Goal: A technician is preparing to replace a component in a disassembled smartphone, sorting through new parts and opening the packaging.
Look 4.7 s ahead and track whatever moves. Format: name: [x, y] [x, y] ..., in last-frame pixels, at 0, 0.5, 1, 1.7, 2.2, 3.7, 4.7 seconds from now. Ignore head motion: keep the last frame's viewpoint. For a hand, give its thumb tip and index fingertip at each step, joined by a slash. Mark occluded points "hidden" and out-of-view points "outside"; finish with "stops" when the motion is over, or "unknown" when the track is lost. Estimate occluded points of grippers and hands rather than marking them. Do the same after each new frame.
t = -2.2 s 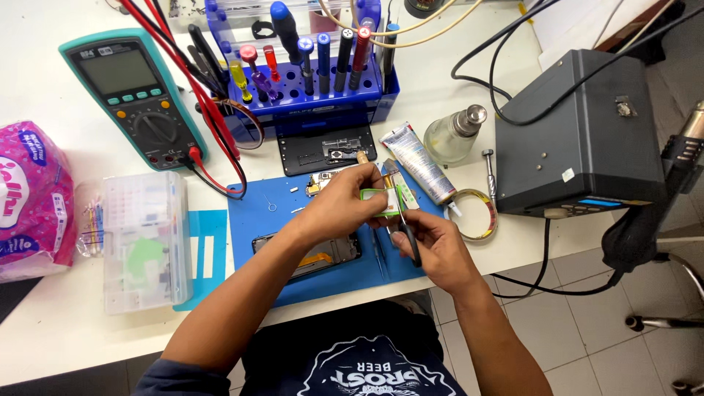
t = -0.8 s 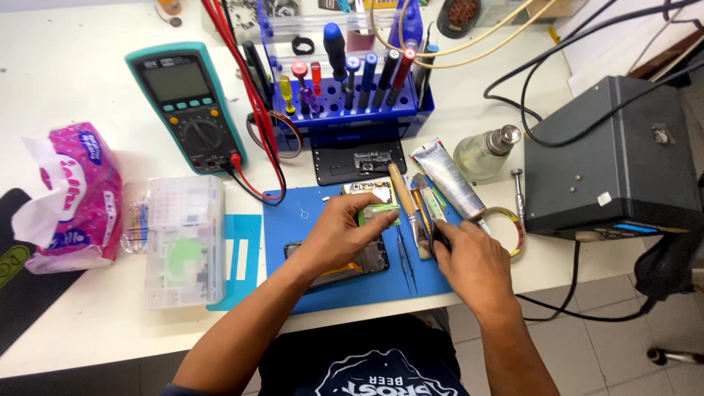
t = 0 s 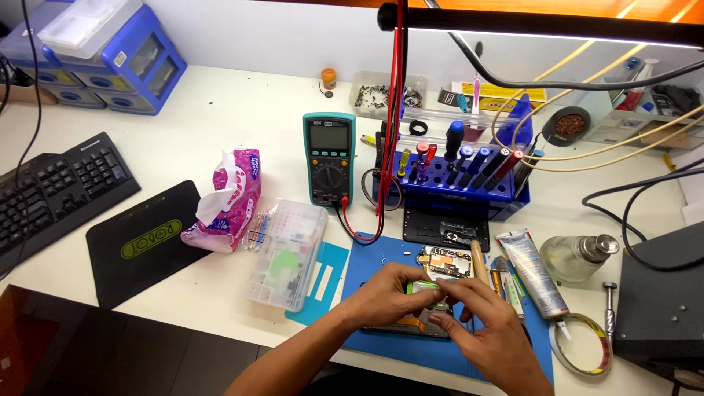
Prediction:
small green parts packet with barcode label: [426, 289] [421, 292] [425, 291] [426, 278] [431, 277] [447, 277] [441, 282]
left hand: [444, 290]/[453, 296] [440, 297]/[450, 304] [446, 292]/[454, 299] [439, 272]/[445, 279] [444, 272]/[448, 278] [460, 274]/[457, 281] [450, 293]/[460, 261]
right hand: [432, 318]/[432, 281] [430, 310]/[430, 290] [433, 306]/[435, 284] [431, 294]/[442, 271] [434, 295]/[448, 275] [457, 295]/[462, 284] [449, 287]/[446, 290]

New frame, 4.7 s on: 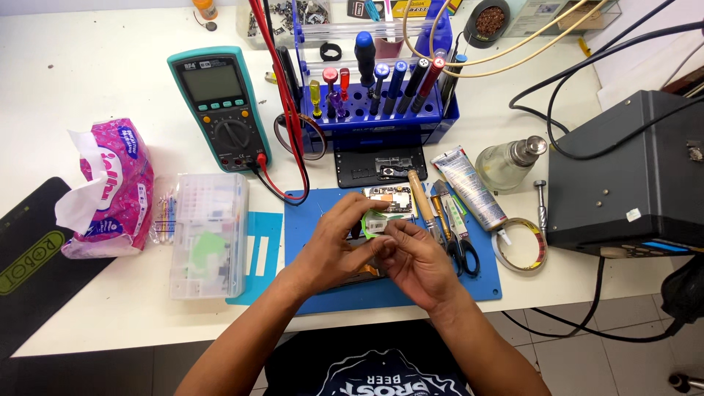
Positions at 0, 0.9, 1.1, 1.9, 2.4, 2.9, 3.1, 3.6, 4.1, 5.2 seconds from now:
small green parts packet with barcode label: [380, 225] [364, 212] [363, 212] [323, 211] [315, 217] [327, 222] [335, 223] hidden hidden [324, 221]
left hand: [389, 236]/[393, 201] [370, 212]/[379, 205] [371, 219]/[373, 211] [308, 205]/[325, 209] [309, 215]/[314, 207] [326, 217]/[326, 212] [339, 223]/[342, 216] [338, 220]/[341, 222] [351, 219]/[351, 219] [326, 235]/[307, 220]
right hand: [390, 226]/[388, 230] [368, 231]/[369, 218] [371, 222]/[372, 218] [345, 210]/[346, 212] [363, 193]/[361, 200] [361, 204]/[360, 209] [361, 209]/[358, 218] [368, 199]/[360, 208] [356, 207]/[350, 208] [372, 216]/[365, 214]

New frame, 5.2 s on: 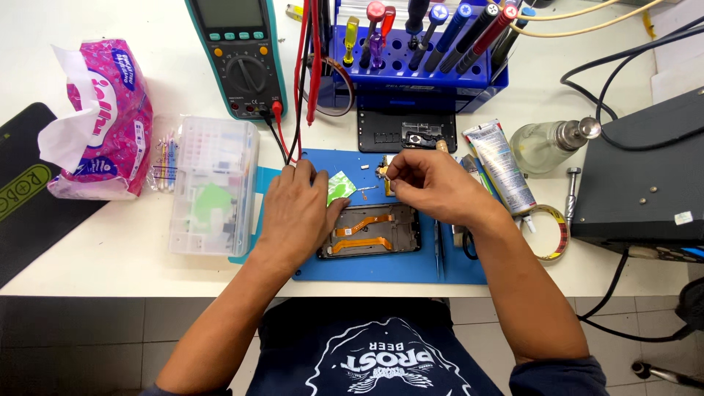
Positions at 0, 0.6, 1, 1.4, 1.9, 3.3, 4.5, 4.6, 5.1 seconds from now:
small green parts packet with barcode label: [340, 186] [342, 185] [341, 175] [344, 175] [344, 175] [344, 175] [361, 143] [368, 146] [369, 150]
thin silver flex cable: [384, 169] [385, 170] [388, 171] [390, 175] [392, 175] [384, 170] [404, 157] [411, 151] [398, 152]
thin silver flex cable: [366, 188] [366, 188] [366, 188] [367, 178] [368, 165] [354, 184] hidden hidden hidden
left hand: [341, 200]/[322, 182] [335, 186]/[330, 179] [359, 188]/[357, 182] [358, 191]/[355, 193] [357, 168]/[361, 174] [346, 185]/[354, 176] [358, 153]/[359, 145] [365, 155]/[365, 148] [368, 158]/[367, 148]
right hand: [395, 186]/[388, 183] [398, 183]/[391, 179] [397, 193]/[390, 173] [399, 192]/[393, 169] [398, 189]/[395, 177] [394, 190]/[390, 176] [409, 156]/[406, 155] [415, 150]/[412, 153] [405, 155]/[403, 158]

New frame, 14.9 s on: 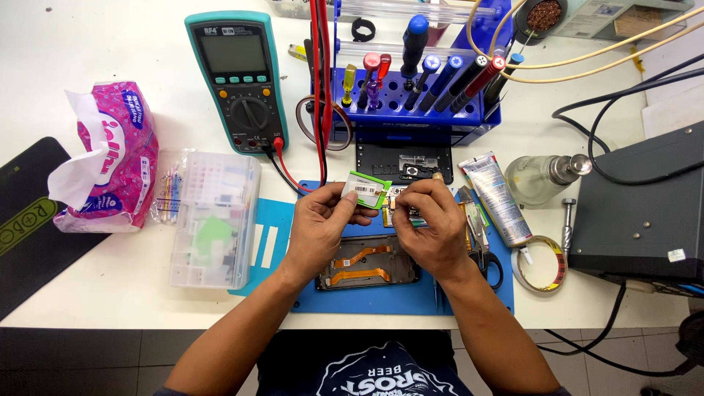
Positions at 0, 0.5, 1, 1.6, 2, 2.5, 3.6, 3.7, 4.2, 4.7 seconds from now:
small green parts packet with barcode label: [365, 190] [367, 191] [368, 191] [366, 192] [364, 193] [365, 193] [376, 204] [377, 201] [371, 215] [341, 219]
left hand: [356, 193]/[367, 186] [358, 193]/[368, 186] [357, 193]/[369, 187] [356, 193]/[368, 188] [355, 193]/[367, 189] [354, 193]/[366, 189] [366, 205]/[377, 199] [368, 211]/[374, 188] [370, 228]/[368, 196] [343, 231]/[333, 205]
right hand: [403, 199]/[398, 204] [403, 201]/[398, 205] [402, 200]/[397, 205] [402, 200]/[398, 205] [402, 199]/[400, 204] [407, 197]/[399, 200] [399, 198]/[395, 197] [401, 197]/[399, 198] [395, 200]/[390, 210] [385, 205]/[383, 194]

